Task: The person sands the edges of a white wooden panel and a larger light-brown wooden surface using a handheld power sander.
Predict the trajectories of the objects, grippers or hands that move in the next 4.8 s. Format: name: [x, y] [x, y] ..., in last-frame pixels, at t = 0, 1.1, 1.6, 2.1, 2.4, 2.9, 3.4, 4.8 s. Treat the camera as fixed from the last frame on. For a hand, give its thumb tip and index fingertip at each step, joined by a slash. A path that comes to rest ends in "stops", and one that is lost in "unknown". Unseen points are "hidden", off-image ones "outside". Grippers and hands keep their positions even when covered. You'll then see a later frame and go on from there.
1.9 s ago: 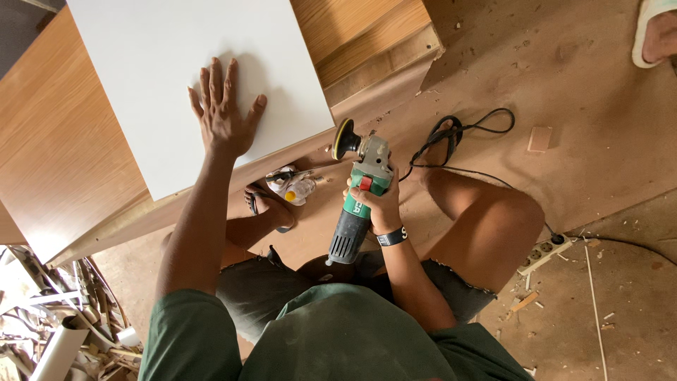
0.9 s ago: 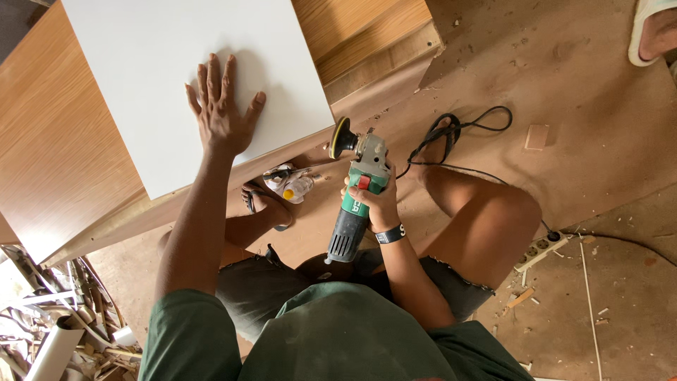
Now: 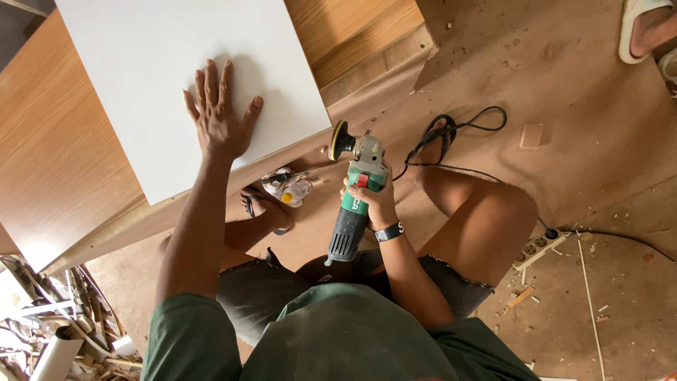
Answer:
white rectangular panel: [190, 76] [186, 72] [189, 75] [174, 38] [165, 37] [210, 108] [208, 124] [241, 64]
green and black power sander: [359, 190] [399, 178] [399, 191] [407, 191] [410, 183] [415, 184] [412, 185] [397, 196]
left hand: [258, 98]/[228, 64] [338, 118]/[315, 102] [340, 121]/[322, 115] [304, 104]/[319, 114] [296, 144]/[307, 148] [225, 250]/[243, 244] [200, 271]/[228, 264] [170, 207]/[150, 196]
right hand: [349, 190]/[367, 162] [383, 172]/[415, 151] [382, 180]/[417, 157] [396, 180]/[434, 155] [400, 176]/[437, 151] [401, 177]/[453, 150] [399, 179]/[448, 149] [385, 190]/[439, 152]

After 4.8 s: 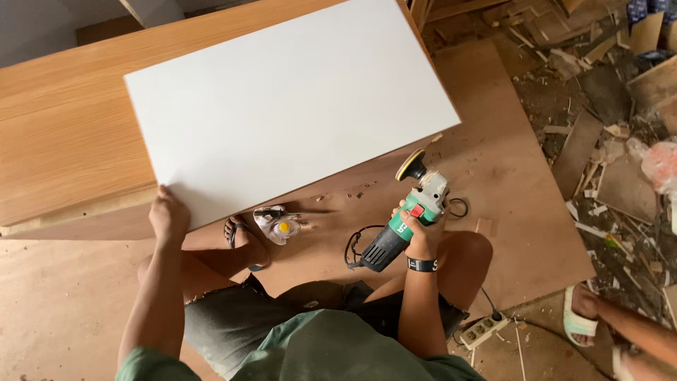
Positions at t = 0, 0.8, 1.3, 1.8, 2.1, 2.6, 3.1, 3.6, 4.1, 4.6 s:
white rectangular panel: [288, 108] [343, 71] [320, 103] stops
green and black power sander: [409, 217] [388, 221] [353, 227] [325, 234] [312, 238] [286, 234] [255, 238] [240, 238] [264, 229] [317, 217]
left hand: [172, 202]/[159, 185] [227, 162]/[219, 150] [345, 282]/[325, 241] [331, 290]/[318, 249] [285, 259]/[283, 239] [231, 194]/[232, 180] [233, 157]/[228, 132] [233, 157]/[227, 129] [236, 149]/[223, 133] [239, 139]/[220, 117]
right hand: [403, 209]/[445, 190] [381, 210]/[420, 188] [342, 218]/[380, 192] [304, 229]/[337, 198] [297, 231]/[326, 202] [272, 245]/[302, 211] [241, 249]/[267, 214] [232, 251]/[250, 216] [251, 241]/[276, 210] [303, 226]/[332, 198]

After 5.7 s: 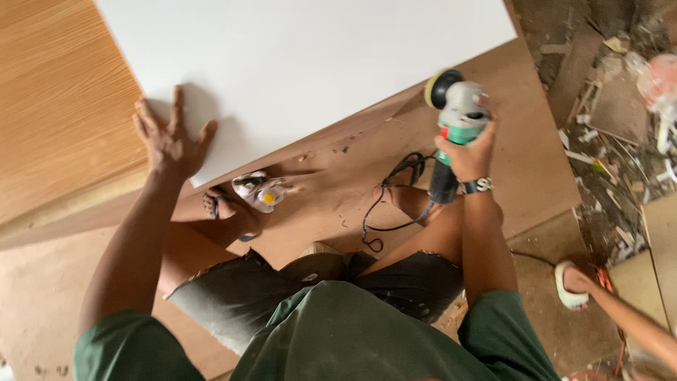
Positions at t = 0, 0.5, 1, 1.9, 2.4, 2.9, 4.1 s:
green and black power sander: [457, 132] [324, 195] [233, 224] [274, 204] [347, 173] [430, 137] [529, 87]
left hand: [217, 123]/[177, 85] [178, 121]/[154, 91] [180, 120]/[156, 89] [190, 98]/[153, 87] [210, 105]/[153, 87] [214, 105]/[168, 72] [216, 111]/[170, 69]
right hand: [434, 139]/[479, 108] [310, 211]/[344, 166] [232, 241]/[235, 200] [270, 222]/[283, 180] [330, 186]/[360, 145] [413, 146]/[448, 113] [508, 95]/[547, 68]

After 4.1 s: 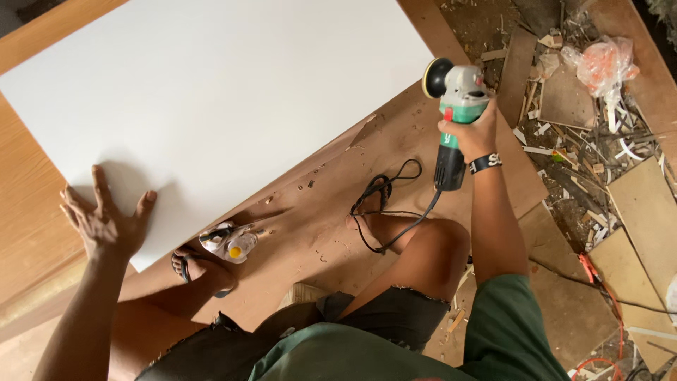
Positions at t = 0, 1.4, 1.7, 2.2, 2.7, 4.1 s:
green and black power sander: [459, 114] [199, 302] [213, 307] [202, 303] [225, 285] [400, 160]
left hand: [151, 195]/[95, 162] [120, 190]/[107, 161] [129, 185]/[112, 159] [151, 186]/[115, 158] [159, 193]/[112, 161] [145, 197]/[101, 164]
right hand: [441, 124]/[471, 94] [200, 310]/[192, 278] [209, 316]/[207, 284] [203, 311]/[198, 279] [226, 297]/[226, 261] [384, 170]/[412, 136]

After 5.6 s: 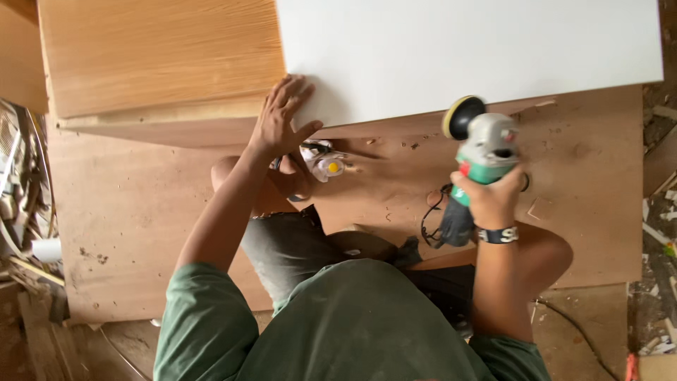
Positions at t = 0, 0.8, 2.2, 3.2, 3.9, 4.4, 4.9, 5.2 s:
green and black power sander: [478, 169] [330, 176] [508, 149] outside [487, 163] [386, 168] [363, 170] [335, 166]
left hand: [321, 125]/[313, 85] [262, 99]/[297, 92] [303, 125]/[298, 93] [290, 131]/[289, 98] [380, 224]/[370, 166] [329, 177]/[318, 135] [298, 83]/[308, 82] [303, 72]/[310, 60]
right hand: [456, 174]/[506, 148] [318, 190]/[341, 146] [488, 156]/[533, 124] [655, 132]/outside [464, 161]/[528, 152] [365, 171]/[413, 143] [344, 173]/[387, 151] [319, 173]/[351, 149]

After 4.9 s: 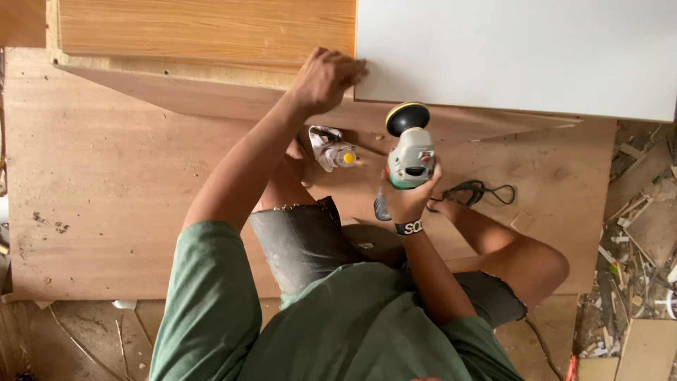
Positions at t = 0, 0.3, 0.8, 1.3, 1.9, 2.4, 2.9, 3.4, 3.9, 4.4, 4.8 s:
green and black power sander: [406, 169] [376, 161] [363, 156] [402, 154] [495, 163] [569, 168] [618, 172] [658, 180] [566, 185] [431, 158] [385, 152]
left hand: [360, 71]/[366, 71] [359, 60]/[369, 48] [368, 59]/[375, 29] [387, 24]/outside [419, 44]/outside [434, 39]/outside [429, 35]/outside [433, 37]/outside [384, 102]/[390, 60] [350, 90]/[368, 69] [337, 78]/[360, 47]
right hand: [386, 170]/[435, 154] [357, 167]/[398, 147] [348, 162]/[385, 141] [383, 160]/[425, 144] [475, 166]/[522, 148] [550, 166]/[596, 158] [598, 171]/[647, 167] [637, 176]/outside [544, 182]/[600, 176] [409, 168]/[454, 139] [368, 165]/[404, 129]

